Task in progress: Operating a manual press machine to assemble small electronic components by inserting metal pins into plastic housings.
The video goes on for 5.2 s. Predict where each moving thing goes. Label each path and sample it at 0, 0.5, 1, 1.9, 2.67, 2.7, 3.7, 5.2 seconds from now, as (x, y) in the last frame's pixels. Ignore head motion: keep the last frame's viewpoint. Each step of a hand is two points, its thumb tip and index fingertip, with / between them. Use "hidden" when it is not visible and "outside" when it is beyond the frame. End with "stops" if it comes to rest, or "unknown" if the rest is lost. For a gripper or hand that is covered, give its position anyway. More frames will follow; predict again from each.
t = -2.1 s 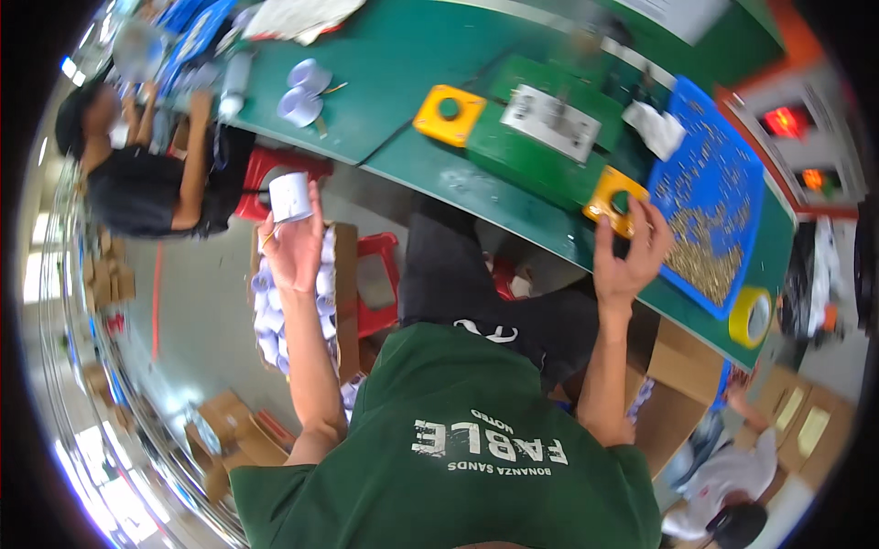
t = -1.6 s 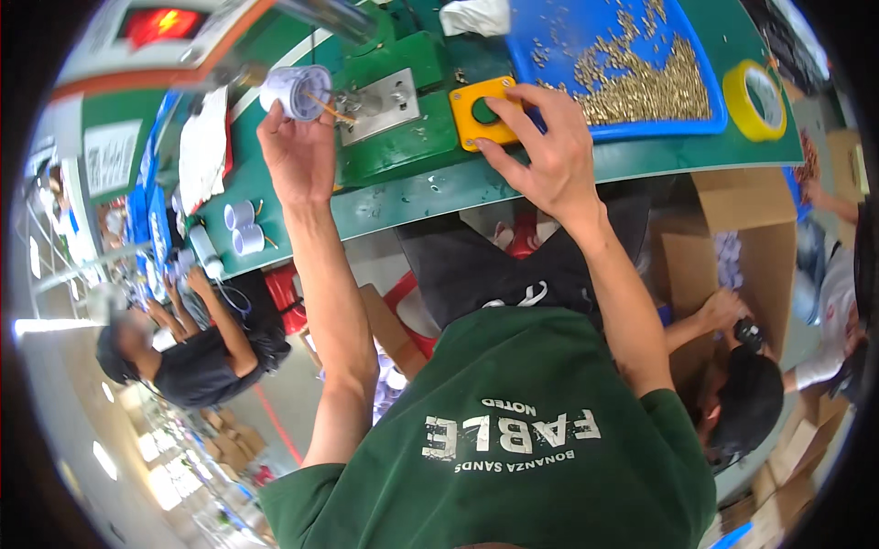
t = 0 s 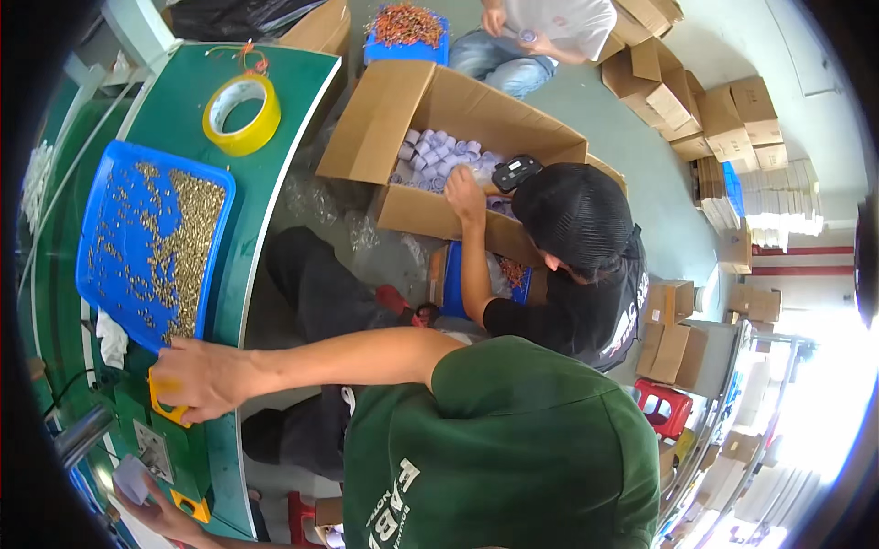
left hand: (131, 476)/(108, 475) (186, 503)/(180, 508) (193, 506)/(184, 509) (191, 498)/(187, 507) (190, 497)/(186, 504) (190, 497)/(186, 503) (199, 487)/(193, 501) unknown
right hand: (191, 424)/(176, 396) (193, 425)/(176, 398) (191, 421)/(176, 400) (192, 245)/(188, 243) (174, 258)/(172, 254) (172, 259)/(170, 256) (126, 460)/(121, 443) (124, 450)/(106, 427)

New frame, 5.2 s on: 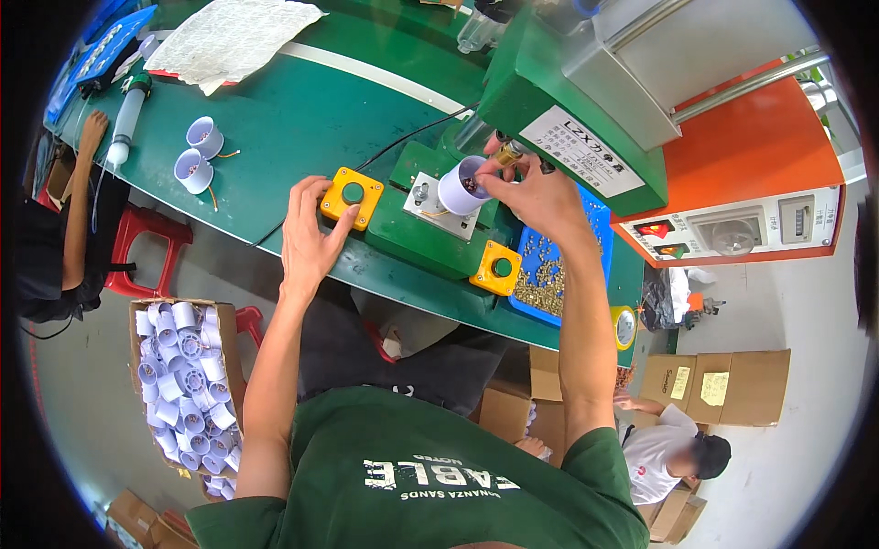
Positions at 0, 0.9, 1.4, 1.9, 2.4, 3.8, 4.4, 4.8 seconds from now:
small brass pin: hidden hidden hidden hidden (533, 193) (493, 181) hidden hidden
right hand: (479, 182)/(488, 159) (523, 252)/(528, 244) (538, 252)/(544, 242) (553, 250)/(555, 246) (538, 205)/(537, 197) (498, 192)/(503, 175) (493, 278)/(503, 267) (484, 277)/(500, 263)

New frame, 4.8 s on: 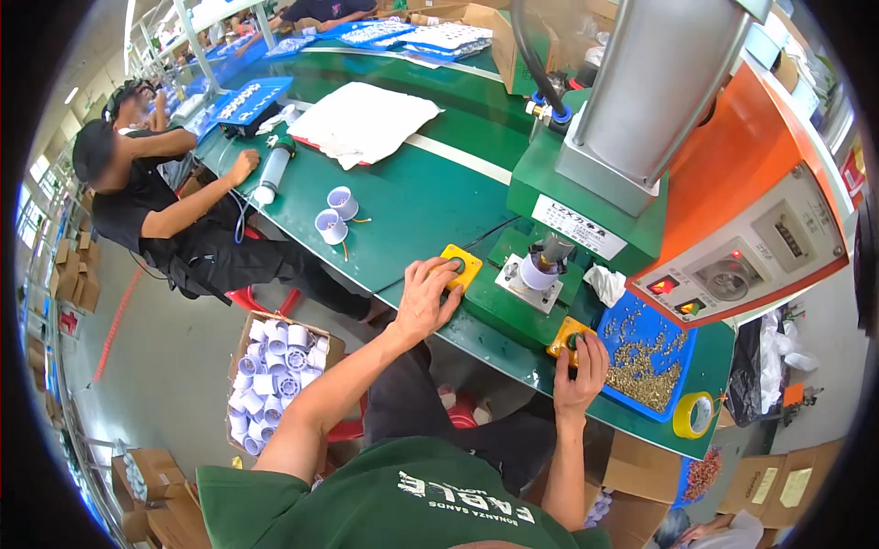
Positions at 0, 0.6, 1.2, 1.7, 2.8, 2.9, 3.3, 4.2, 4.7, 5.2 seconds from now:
white plastic housing with wires: (540, 269) (540, 269) (610, 312) (648, 337) (506, 336) (444, 306) (287, 222) (309, 191) (295, 179) (295, 179)
white plastic housing with wires: (331, 225) (331, 225) (331, 225) (331, 225) (331, 225) (331, 225) (331, 225) (329, 195) (318, 185) (318, 185)
white plastic housing with wires: (342, 203) (342, 203) (342, 203) (342, 203) (342, 203) (342, 203) (342, 203) (347, 183) (334, 167) (334, 167)
left hand: (459, 289)/(456, 274) (509, 298)/(492, 229) (538, 242)/(532, 231) (629, 337)/(660, 327) (481, 312)/(512, 298) (406, 292)/(434, 278) (304, 221)/(280, 210) (350, 198)/(345, 185) (306, 209)/(291, 191) (278, 365)/(250, 351)
right hand: (566, 351)/(581, 339) (559, 344)/(581, 330) (565, 347)/(585, 336) (619, 373)/(607, 374) (616, 368)/(609, 369) (618, 370)/(611, 373) (621, 365)/(614, 371) (621, 357)/(614, 366) (627, 353)/(622, 363) (633, 347)/(632, 354)

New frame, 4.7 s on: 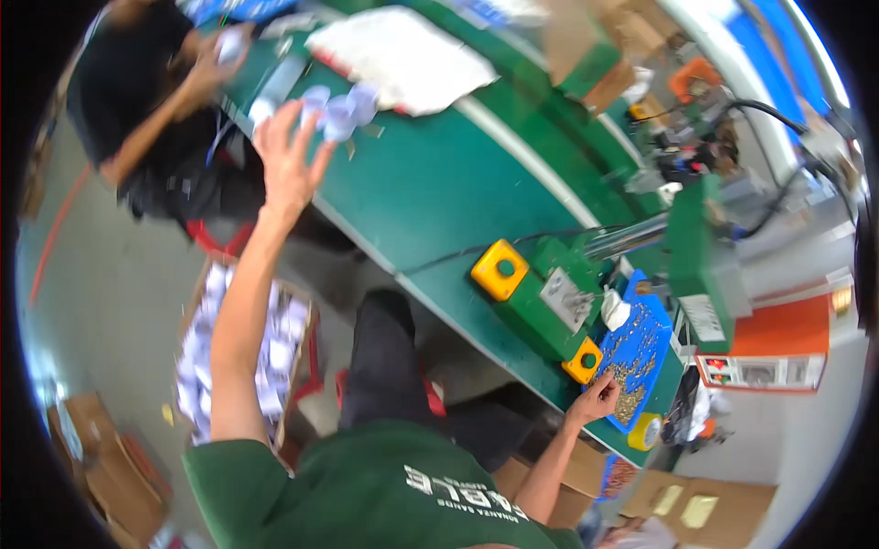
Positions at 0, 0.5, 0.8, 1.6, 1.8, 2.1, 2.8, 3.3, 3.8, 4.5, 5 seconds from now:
white plastic housing with wires: hidden hidden (212, 301) (597, 263) (605, 269) (606, 272) (609, 295) stops
left hand: (330, 143)/(319, 116) (238, 319)/(206, 298) (223, 304)/(199, 287) (583, 217)/(580, 205) (601, 221)/(589, 198) (609, 223)/(594, 198) (581, 269)/(609, 219) (483, 264)/(495, 253) (481, 265)/(491, 252) (486, 273)/(491, 252) (488, 280)/(494, 260)
right hand: (611, 375)/(602, 381) (619, 372)/(613, 376) (610, 375)/(606, 377) (588, 366)/(587, 375) (592, 366)/(591, 374) (603, 372)/(598, 377) (588, 363)/(594, 366) (568, 368)/(583, 365) (594, 376)/(600, 370) (590, 383)/(594, 381) (628, 347)/(629, 345)

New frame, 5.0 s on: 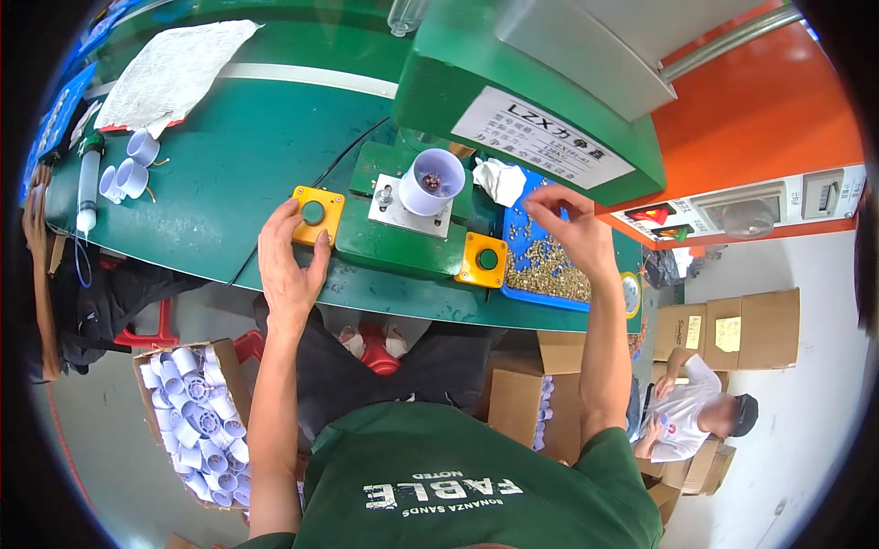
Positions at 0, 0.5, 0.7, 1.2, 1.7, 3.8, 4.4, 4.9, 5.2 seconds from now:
white plastic housing with wires: hidden hidden hidden hidden hidden (152, 362) (402, 153) (424, 155) (431, 158)
small brass pin: (523, 203) (437, 177) (439, 177) hidden hidden hidden hidden hidden hidden
left hand: (317, 234)/(298, 215) (321, 235)/(301, 215) (323, 233)/(304, 215) (323, 238)/(321, 224) (323, 235)/(311, 214) (158, 363)/(139, 359) (344, 119)/(362, 112) (363, 94)/(374, 89) (375, 134)/(373, 82)
right hand: (527, 215)/(527, 211) (445, 178)/(446, 173) (442, 181)/(446, 173) (485, 278)/(496, 257) (469, 276)/(484, 254) (490, 267)/(502, 247) (463, 271)/(482, 251) stops

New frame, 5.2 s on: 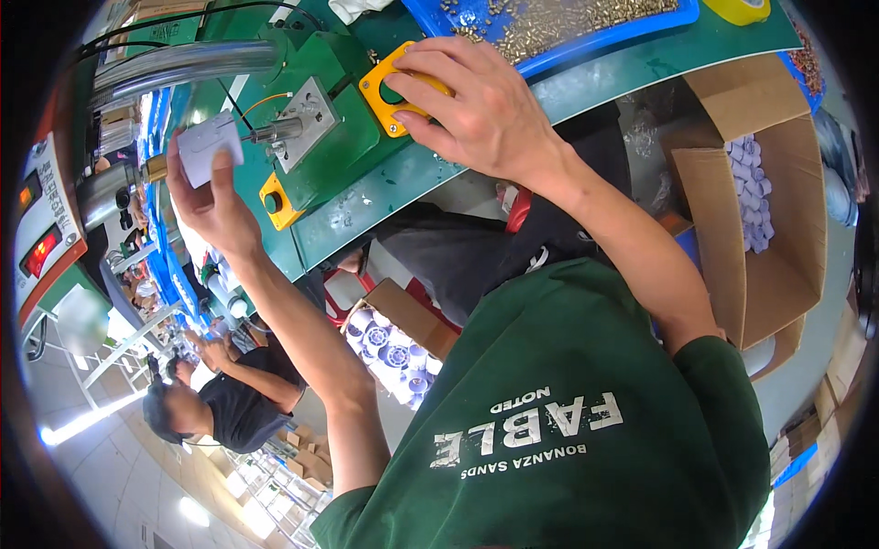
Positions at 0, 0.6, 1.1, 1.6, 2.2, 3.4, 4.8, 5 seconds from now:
white plastic housing with wires: (210, 147) (215, 143) (211, 142) (208, 142) (243, 139) stops
small brass pin: hidden hidden hidden hidden hidden outside (270, 100) (282, 91)
left hand: (215, 152)/(183, 136) (227, 145)/(208, 126) (181, 159)/(196, 125) (186, 157)/(191, 129) (290, 199)/(268, 206) (304, 195)/(269, 207) (320, 182)/(281, 196) (320, 182)/(282, 195)
right hand: (410, 117)/(404, 89) (418, 112)/(407, 83) (427, 85)/(414, 61) (411, 113)/(405, 76) (419, 109)/(411, 90) outside (271, 90)/(233, 79) (275, 91)/(273, 63)

